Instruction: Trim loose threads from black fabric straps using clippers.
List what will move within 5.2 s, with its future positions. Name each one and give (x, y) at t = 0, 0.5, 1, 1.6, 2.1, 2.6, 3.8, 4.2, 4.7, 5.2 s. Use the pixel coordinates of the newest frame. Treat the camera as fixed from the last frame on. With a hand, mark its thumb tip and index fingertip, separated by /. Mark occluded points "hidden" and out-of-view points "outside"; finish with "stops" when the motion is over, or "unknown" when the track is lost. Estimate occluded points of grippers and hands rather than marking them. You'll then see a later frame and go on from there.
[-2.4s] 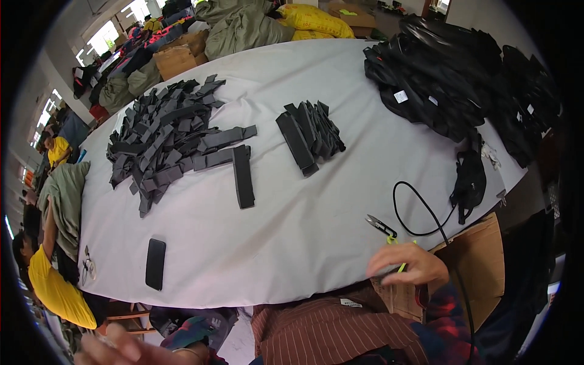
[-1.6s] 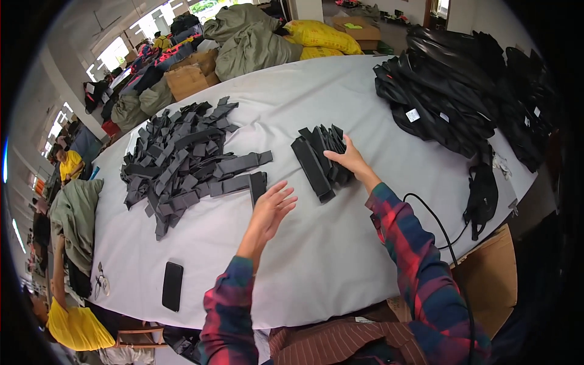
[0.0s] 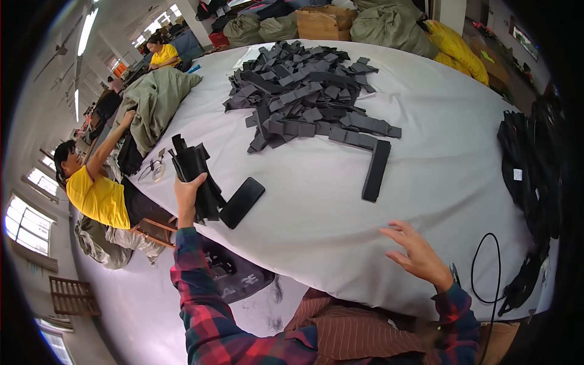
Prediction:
bundle of black fabric straps: (197, 180) (211, 177) (215, 193) stops
black fabric strap: (376, 171) (376, 171) (376, 171) (386, 217) (368, 252) (376, 269) (416, 251) (365, 245) (364, 246) (381, 245)
thread clippers with neon green cord: (455, 275) (456, 275) (454, 272) (447, 257) (403, 245) (393, 257) (419, 289) (401, 289) (383, 290) (388, 294)
left hand: (204, 174)/(197, 167) (220, 182)/(199, 163) (333, 196)/(334, 184) (378, 220)/(380, 213) (351, 237)/(371, 237) (362, 255)/(379, 247) (358, 261)/(373, 252) (355, 235)/(371, 221) (346, 228)/(372, 234) (373, 271)/(383, 251)
right hand: (387, 255)/(381, 230) (452, 285)/(459, 270) (449, 281)/(455, 268) (446, 259)/(445, 248) (396, 250)/(402, 235) (391, 258)/(394, 250) (410, 274)/(415, 271) (387, 285)/(388, 277) (370, 289)/(375, 280) (384, 290)/(383, 283)

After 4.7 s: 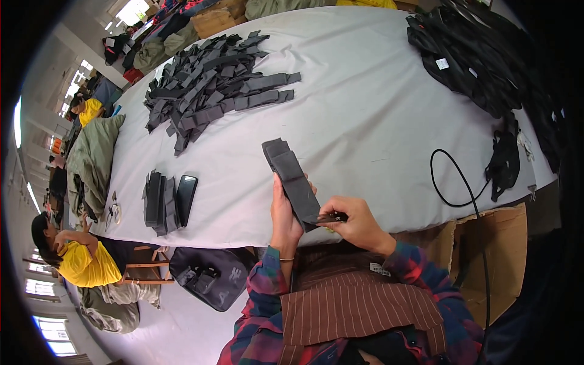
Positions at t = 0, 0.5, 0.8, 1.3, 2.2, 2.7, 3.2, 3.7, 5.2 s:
black fabric strap: (293, 184) (309, 177) (311, 167) (315, 167) (325, 175) (320, 180) (324, 180) (324, 187) (330, 188)
thread clippers with neon green cord: (330, 218) (342, 222) (345, 189) (333, 189) (347, 181) (381, 170) (348, 185) (348, 181) (349, 173)
left hand: (272, 176)/(302, 172) (318, 207)/(323, 185) (316, 211)/(321, 186) (322, 217)/(327, 201) (310, 198)/(336, 194) (319, 201)/(324, 184) (320, 199)/(318, 184) (315, 197)/(309, 180) (324, 204)/(325, 193)
right hand: (322, 225)/(321, 214) (341, 222)/(333, 214) (339, 198)/(340, 185) (336, 192)/(339, 185) (333, 188)/(330, 194) (362, 169)/(356, 177) (339, 191)/(336, 182) (339, 191)/(336, 184) (336, 173)/(340, 181)

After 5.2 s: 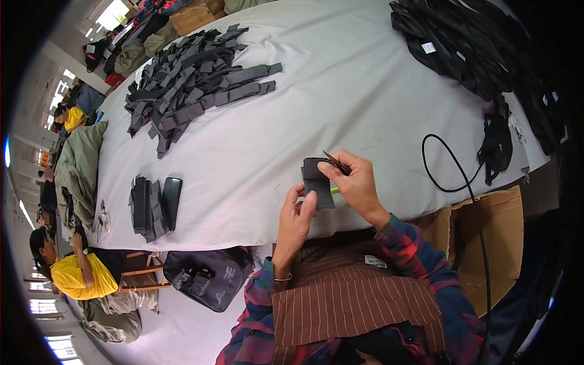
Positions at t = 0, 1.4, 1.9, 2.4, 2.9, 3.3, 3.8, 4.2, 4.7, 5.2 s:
black fabric strap: (317, 181) (300, 177) (301, 182) (298, 173) (311, 172) (306, 177) (303, 187) (305, 198) (298, 195) (288, 199)
thread clippers with neon green cord: (336, 163) (332, 189) (333, 222) (358, 169) (340, 186) (332, 195) (346, 177) (324, 174) (335, 178) (323, 187)
left hand: (313, 197)/(312, 185) (297, 203)/(301, 182) (286, 188)/(293, 175) (308, 204)/(302, 179) (281, 192)/(295, 182) (274, 187)/(290, 176) (285, 196)/(305, 185) (310, 209)/(315, 199) (265, 204)/(281, 193) (296, 209)/(289, 194)
right hand: (322, 164)/(328, 172) (319, 198)/(323, 194) (329, 217)/(315, 217) (339, 171)/(339, 172) (333, 185)/(336, 182) (335, 189)/(330, 185) (331, 189)/(321, 172) (313, 183)/(312, 178) (325, 186)/(321, 168) (320, 191)/(319, 185)

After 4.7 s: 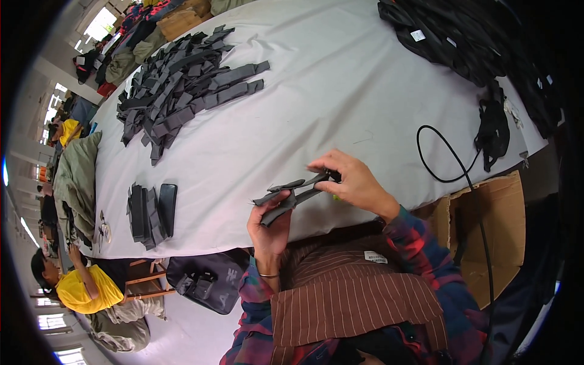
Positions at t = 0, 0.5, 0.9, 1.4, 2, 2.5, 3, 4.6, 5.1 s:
black fabric strap: (292, 193) (282, 197) (280, 196) (281, 194) (278, 195) (270, 186) (290, 195) (299, 205) (298, 207)
thread clippers with neon green cord: (328, 173) (317, 183) (330, 175) (318, 192) (307, 190) (299, 188) (324, 179) (320, 194) (323, 193)
left hand: (259, 204)/(275, 192) (290, 208)/(284, 193) (286, 207)/(280, 195) (288, 205)/(280, 190) (287, 207)/(278, 190) (284, 200)/(267, 176) (287, 198)/(278, 178) (306, 209)/(300, 183) (306, 212)/(301, 184)
right hand: (319, 183)/(314, 165) (314, 188)/(313, 181) (324, 187)/(324, 170) (321, 195)/(321, 189) (313, 196)/(309, 191) (308, 190)/(309, 189) (319, 184)/(315, 176) (321, 195)/(320, 190) (323, 197)/(322, 191)

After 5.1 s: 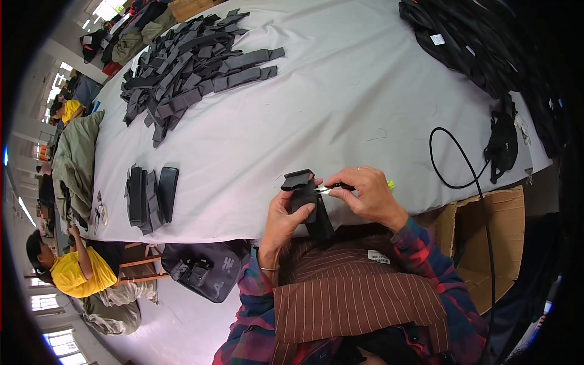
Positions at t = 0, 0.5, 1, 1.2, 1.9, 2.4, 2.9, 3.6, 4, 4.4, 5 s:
black fabric strap: (306, 201) (308, 202) (307, 202) (305, 201) (306, 199) (295, 195) (299, 182) (305, 182) (308, 183) (309, 183) (317, 180)
thread clippers with neon green cord: (333, 188) (330, 193) (336, 188) (345, 168) (338, 176) (344, 176) (320, 198) (319, 196) (321, 196) (320, 196) (357, 198)
left hand: (313, 207)/(310, 177) (316, 209)/(312, 179) (316, 208)/(313, 179) (313, 207)/(309, 178) (294, 196)/(300, 175) (302, 206)/(293, 172) (316, 208)/(297, 178) (322, 208)/(305, 177) (322, 209)/(309, 177) (323, 210)/(310, 176) (319, 201)/(311, 192)
right hand: (332, 192)/(332, 186) (330, 196)/(329, 191) (330, 193)/(327, 187) (350, 167)/(332, 160) (355, 178)/(337, 167) (353, 176)/(348, 172) (326, 203)/(322, 190) (323, 199)/(325, 193) (326, 196)/(328, 193) (325, 197)/(328, 193) (334, 194)/(329, 189)

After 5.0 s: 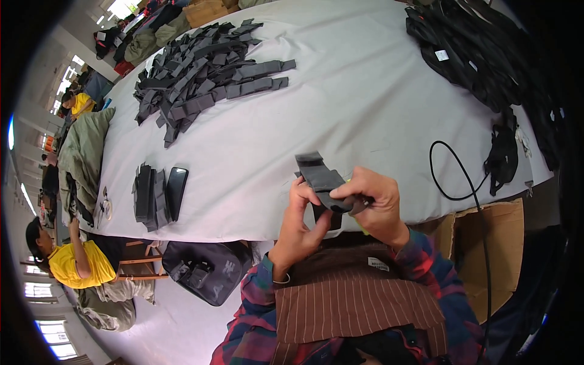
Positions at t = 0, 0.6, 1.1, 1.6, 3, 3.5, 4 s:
black fabric strap: (324, 185) (324, 206) (316, 210) (321, 214) hidden (315, 181) (312, 188)
thread clippers with neon green cord: (361, 203) (338, 214) (339, 187) (331, 187) (333, 192) (352, 185) (409, 146)
left hand: (325, 206)/(318, 196) (312, 194)/(318, 191) (307, 192)/(314, 199) (315, 194)/(320, 201) unknown
right hand: (340, 198)/(336, 193) (342, 207)/(329, 200) (340, 195)/(335, 182) (342, 190)/(338, 179) (348, 190)/(341, 187) (348, 195)/(347, 183) (410, 151)/(412, 144)

